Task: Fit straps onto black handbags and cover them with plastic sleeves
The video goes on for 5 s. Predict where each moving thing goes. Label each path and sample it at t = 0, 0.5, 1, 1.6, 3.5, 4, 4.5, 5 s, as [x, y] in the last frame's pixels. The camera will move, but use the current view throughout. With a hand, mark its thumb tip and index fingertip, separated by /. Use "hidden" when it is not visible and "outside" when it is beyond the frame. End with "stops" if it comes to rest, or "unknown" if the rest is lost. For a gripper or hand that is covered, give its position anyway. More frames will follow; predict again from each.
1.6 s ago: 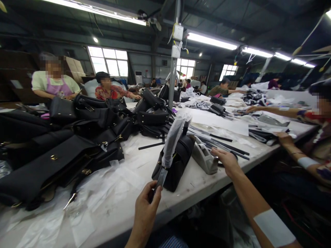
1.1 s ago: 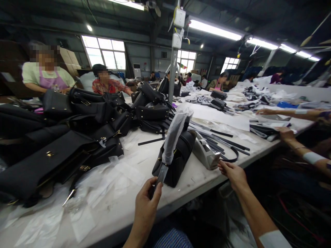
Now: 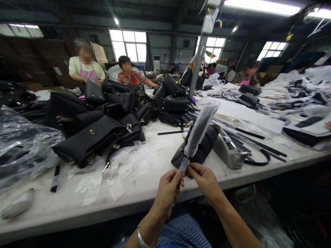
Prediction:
black handbag with plastic-sleeved strap: [197, 146] [197, 145] [199, 146] [198, 150] [217, 91] stops
black handbag with gold clasp: [173, 105] [173, 105] [173, 105] [173, 105] [176, 103] [175, 105] [187, 118] [195, 159]
left hand: [181, 169]/[183, 179] [188, 172]/[188, 181] [190, 174]/[189, 183] [188, 175]/[189, 185] [163, 96]/[159, 95] [164, 98]/[161, 99] [163, 111]/[160, 111] [163, 147]/[161, 139]
right hand: [185, 167]/[182, 168] [185, 168]/[181, 167] [185, 171]/[184, 169] [219, 158]/[216, 150] unknown

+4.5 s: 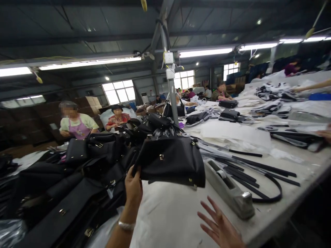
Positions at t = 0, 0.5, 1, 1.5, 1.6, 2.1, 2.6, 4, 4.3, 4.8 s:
black handbag with gold clasp: [171, 162] [188, 230] [190, 225] stops
black strap in plastic sleeve: hidden hidden hidden hidden hidden [235, 160] [224, 140] outside hidden hidden
left hand: [141, 166]/[140, 163] [143, 223]/[142, 207] [144, 244]/[147, 230] [153, 172]/[155, 169] [170, 174]/[172, 172] [172, 213]/[177, 206] [174, 212]/[180, 206] unknown
right hand: [231, 208]/[204, 198] outside/[214, 218] [221, 227]/[219, 198] [238, 222]/[233, 213] [248, 210]/[243, 202] [235, 159]/[236, 157] [226, 138]/[227, 144] outside unknown

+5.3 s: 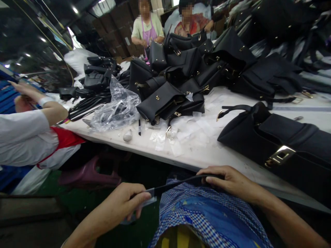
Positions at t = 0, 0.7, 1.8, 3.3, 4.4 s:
black handbag with gold clasp: [282, 148] [282, 148] [282, 148] [282, 148] [294, 159]
black strap in plastic sleeve: [150, 195] [196, 194] [210, 188] [294, 198] outside
left hand: [151, 194]/[141, 212] [190, 196]/[184, 203] [203, 182]/[191, 189] outside outside
right hand: [204, 180]/[196, 177] [243, 204]/[238, 214] [276, 213]/[263, 203] outside outside

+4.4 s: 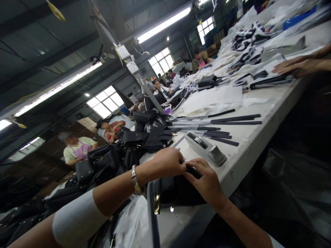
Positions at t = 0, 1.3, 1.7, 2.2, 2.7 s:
black handbag with gold clasp: [178, 187] [177, 190] [181, 193] stops
black strap in plastic sleeve: [152, 210] [150, 206] [148, 224] [155, 231] [159, 226]
left hand: [184, 164]/[179, 169] [182, 171]/[184, 160] [185, 180]/[187, 172] [192, 183]/[193, 175] [190, 181]/[189, 173]
right hand: [184, 170]/[185, 164] [187, 172]/[185, 167] [185, 173]/[187, 174] [191, 176]/[193, 179] [212, 178]/[213, 181]

